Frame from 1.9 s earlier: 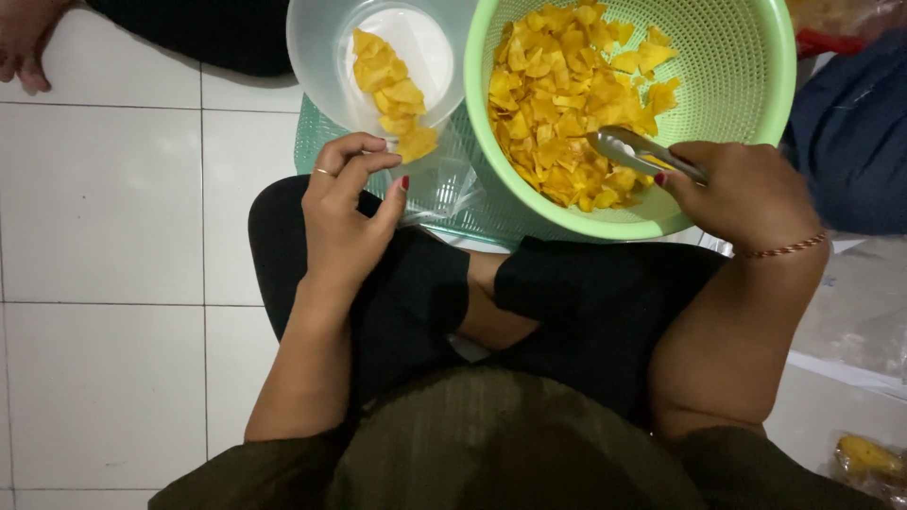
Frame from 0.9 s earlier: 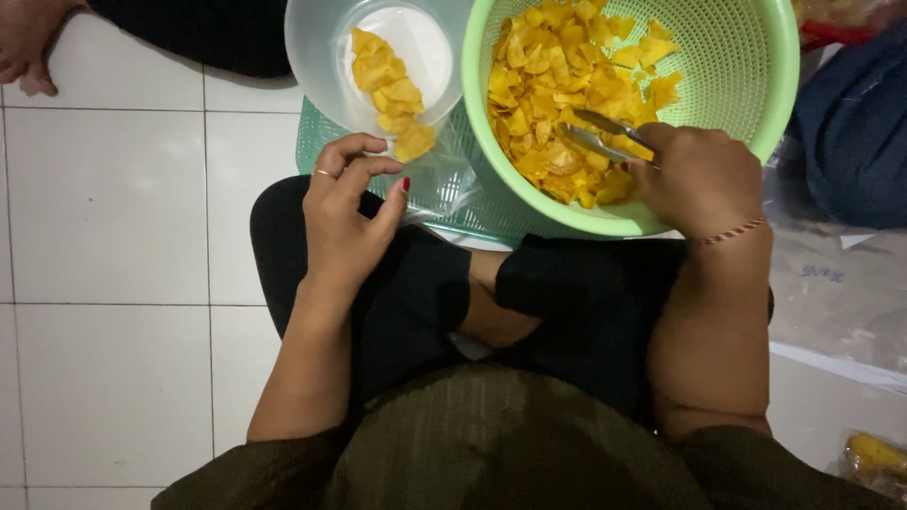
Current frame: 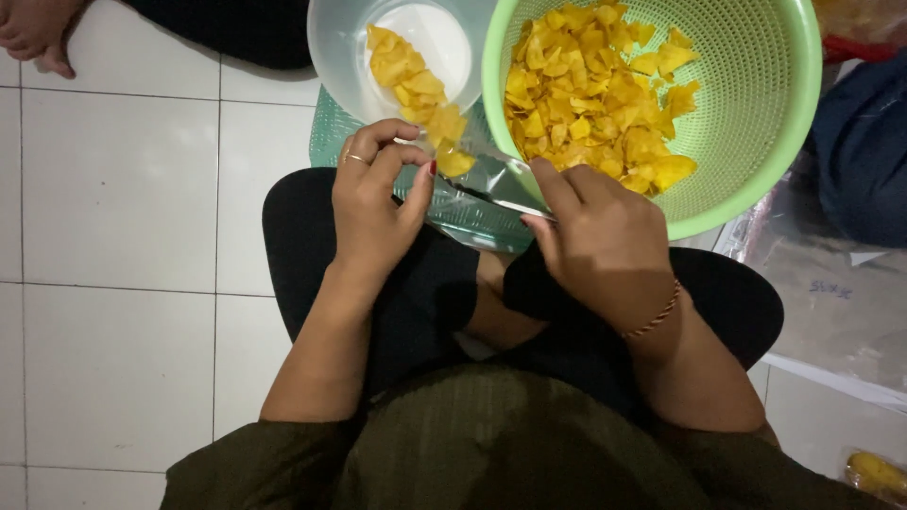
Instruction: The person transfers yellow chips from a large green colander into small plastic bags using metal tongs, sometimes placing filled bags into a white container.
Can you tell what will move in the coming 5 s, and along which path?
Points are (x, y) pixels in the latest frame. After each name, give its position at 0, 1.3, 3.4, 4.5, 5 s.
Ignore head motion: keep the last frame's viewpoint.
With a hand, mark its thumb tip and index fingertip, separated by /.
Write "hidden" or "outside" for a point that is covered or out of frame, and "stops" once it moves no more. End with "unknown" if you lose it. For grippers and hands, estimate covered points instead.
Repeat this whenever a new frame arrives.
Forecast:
metal tongs: (510, 188) (633, 110) hidden (752, 113) (751, 98)
left hand: (429, 167)/(424, 162) (425, 173)/(425, 152) (540, 214)/(554, 200) (545, 209)/(558, 204) (543, 202)/(556, 196)
right hand: (533, 213)/(539, 156) (648, 157)/(668, 105) unknown

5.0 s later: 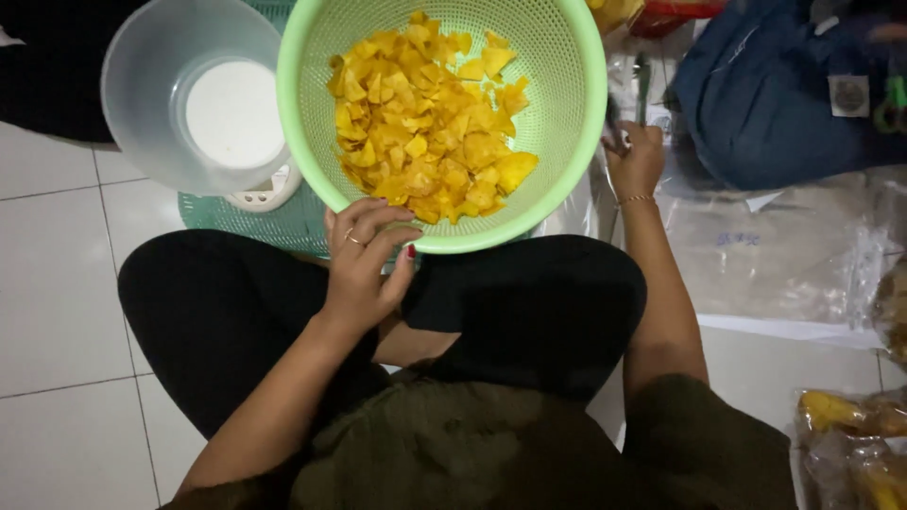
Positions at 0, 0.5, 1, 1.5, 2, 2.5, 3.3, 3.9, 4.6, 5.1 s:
metal tongs: (631, 111) (634, 139) (742, 200) (762, 144) (481, 117) (463, 89) (568, 63) (884, 130) (694, 174) (655, 27)
clear plastic bag: hidden hidden hidden (630, 217) (393, 195) (382, 90) (398, 118) (290, 119) (293, 101) (336, 220)
clear plastic bag: hidden hidden hidden hidden hidden hidden (508, 121) (754, 172) (671, 221) hidden
left hand: (411, 241)/(421, 235) (422, 256)/(430, 244) (415, 243)/(421, 242) (442, 223)/(425, 171) (392, 196)/(397, 124) (328, 121)/(351, 91) (313, 104)/(320, 118) (239, 87)/(250, 98) (273, 92)/(287, 94) (323, 164)/(337, 166)
right hand: (609, 144)/(624, 127) (626, 147)/(631, 155) (698, 222)/(697, 232) (710, 185)/(706, 182) (420, 189)/(421, 161) (440, 160)/(456, 158) (561, 97)/(560, 111) (840, 142)/(850, 147) (673, 186)/(680, 223) (611, 85)/(579, 76)

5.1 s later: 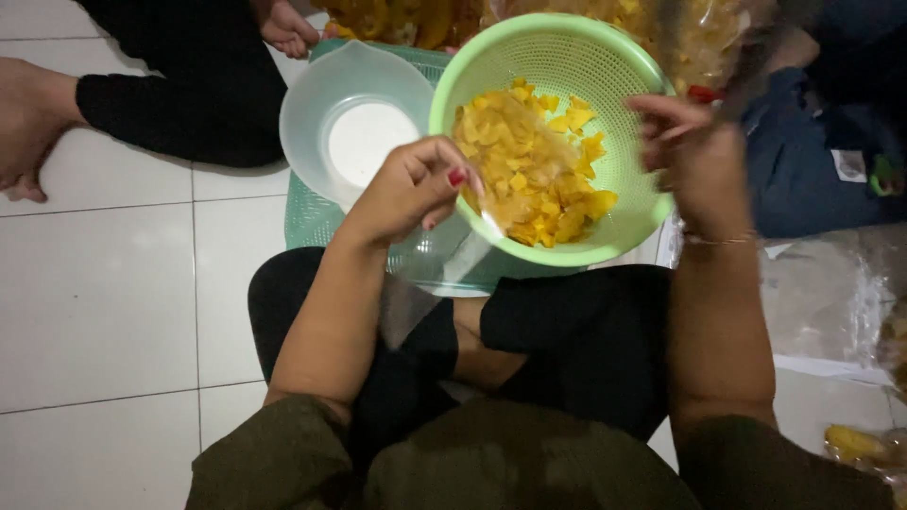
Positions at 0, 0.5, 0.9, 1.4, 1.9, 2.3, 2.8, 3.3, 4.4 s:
metal tongs: (709, 71) (574, 118) (557, 139) (602, 119) (558, 143) (544, 154) (537, 163) (526, 166) (526, 185)
clear plastic bag: (461, 220) (473, 226) (470, 242) (498, 213) (494, 227) (496, 231) (504, 231) (503, 231) (505, 239)
left hand: (459, 173)/(462, 176) (474, 227)/(488, 219) (494, 243)/(500, 244) (475, 224)/(473, 222) (489, 198)/(497, 203) (498, 215)/(487, 221) (502, 224)/(488, 219) (502, 226)/(489, 218) (510, 236)/(498, 221)
right hand: (677, 113)/(640, 109) (559, 165)/(542, 157) (544, 196)/(542, 197) (558, 179)/(562, 175) (533, 208)/(530, 191) (525, 214)/(521, 202) (529, 208)/(530, 202) (515, 221)/(524, 207) (527, 235)/(518, 232)

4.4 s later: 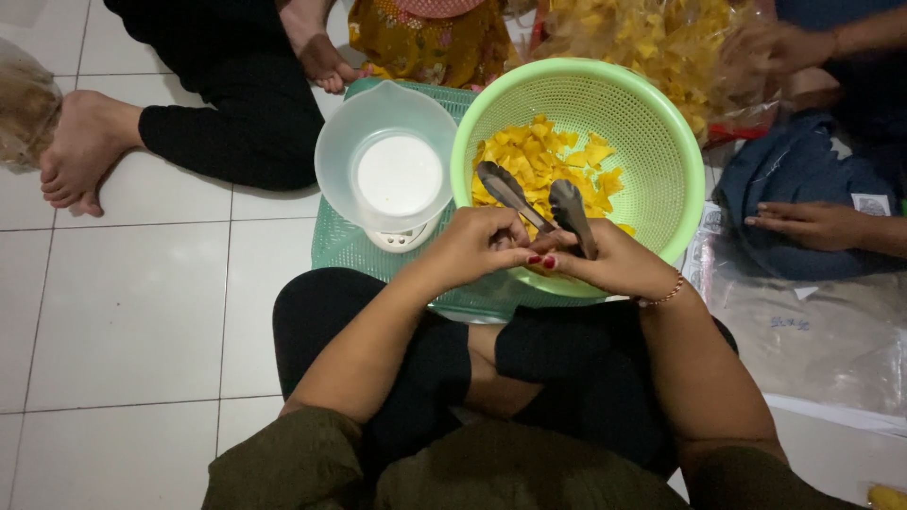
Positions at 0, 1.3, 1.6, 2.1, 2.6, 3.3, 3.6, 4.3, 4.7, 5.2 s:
metal tongs: (547, 215) (669, 186) (575, 258) (544, 265) (540, 260) (520, 248) (516, 238) (516, 252) stops
clear plastic bag: (524, 266) (538, 144) (504, 182) (483, 156) (478, 154) (458, 148) (455, 153) (445, 160) (436, 164) (430, 166)
left hand: (530, 264)/(518, 249) (474, 187)/(464, 154) (486, 191)/(490, 152) (487, 215)/(487, 150) (494, 217)/(485, 148) (489, 223)/(479, 153) (490, 227)/(483, 160) (475, 214)/(466, 150) (456, 203)/(449, 145) (462, 207)/(450, 145)
right hand: (547, 264)/(537, 261) (621, 197)/(607, 173) (552, 240)/(550, 226) (522, 283)/(512, 242) (524, 252)/(518, 241) (520, 243)/(520, 235) (515, 242)/(521, 225) (517, 243)/(511, 229) (497, 280)/(503, 229) (511, 250)/(500, 232)

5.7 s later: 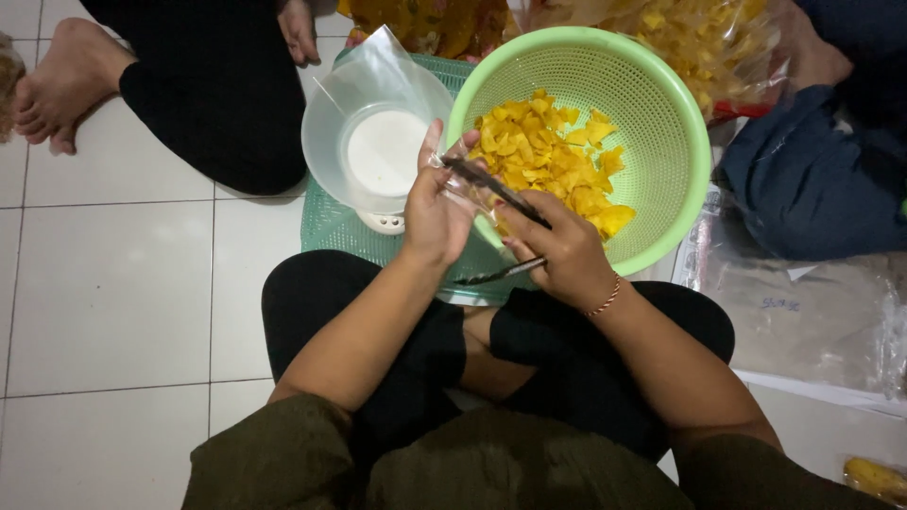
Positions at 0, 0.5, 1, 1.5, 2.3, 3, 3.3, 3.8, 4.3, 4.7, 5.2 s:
metal tongs: (510, 232) (523, 198) (608, 134) (608, 123) (562, 153) (593, 150) (554, 156) (575, 169) (555, 154) (519, 159) (506, 161)
clear plastic bag: (419, 135) (423, 138) (380, 121) (380, 115) (401, 115) (379, 113) (382, 114) (381, 121) (394, 125) (392, 125) (361, 101)
left hand: (453, 175)/(438, 125) (462, 183)/(442, 127) (411, 156)/(394, 104) (398, 141)/(390, 96) (417, 150)/(408, 104) (385, 135)/(383, 93) (389, 138)/(387, 95) (393, 144)/(392, 102) (386, 137)/(392, 107) (384, 131)/(401, 103) (369, 137)/(372, 100)
right hand: (510, 234)/(501, 211) (520, 230)/(514, 181) (613, 180)/(604, 169) (620, 149)/(643, 129) (584, 168)/(577, 148) (611, 171)/(612, 144) (576, 172)/(571, 143) (596, 175)/(586, 157) (569, 154)/(564, 132) (529, 155)/(523, 142) (510, 159)/(508, 143)

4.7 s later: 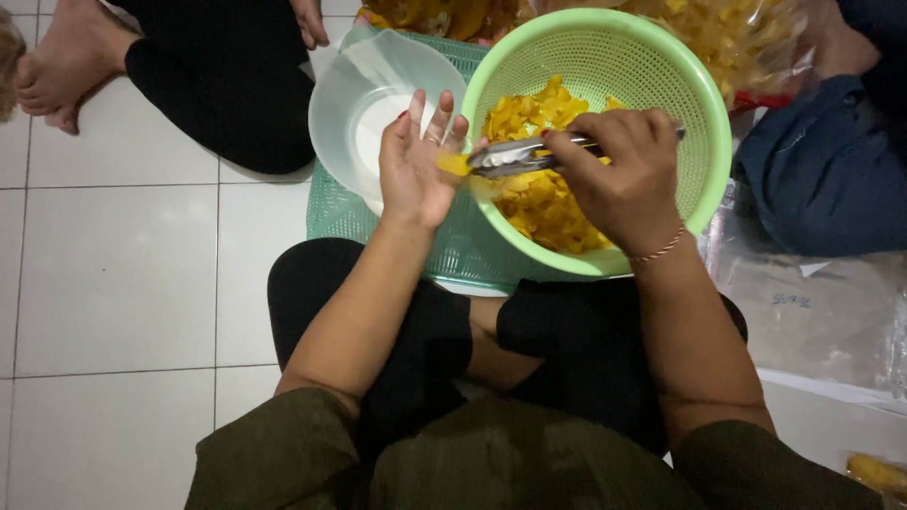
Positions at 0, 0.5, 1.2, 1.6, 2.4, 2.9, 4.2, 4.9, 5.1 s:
metal tongs: (546, 152) (532, 153) (516, 151) (512, 153) (523, 155) (515, 152) (528, 150) (520, 140) (517, 148)
clear plastic bag: (411, 113) (382, 88) (387, 94) (397, 100) (381, 96) (403, 93) (422, 114) (396, 105) (389, 98)
left hand: (405, 120)/(419, 91) (389, 126)/(393, 87) (418, 137)/(399, 80) (444, 152)/(406, 93) (402, 124)/(392, 74) (442, 141)/(422, 85) (403, 117)/(417, 83) (389, 115)/(401, 80) (385, 119)/(382, 77)
right hand: (555, 147)/(551, 133) (536, 151)/(536, 135) (532, 167)/(531, 135) (520, 157)/(524, 137) (542, 172)/(538, 140) (532, 172)/(529, 136) (541, 170)/(543, 136) (542, 161)/(544, 129) (533, 168)/(533, 135)

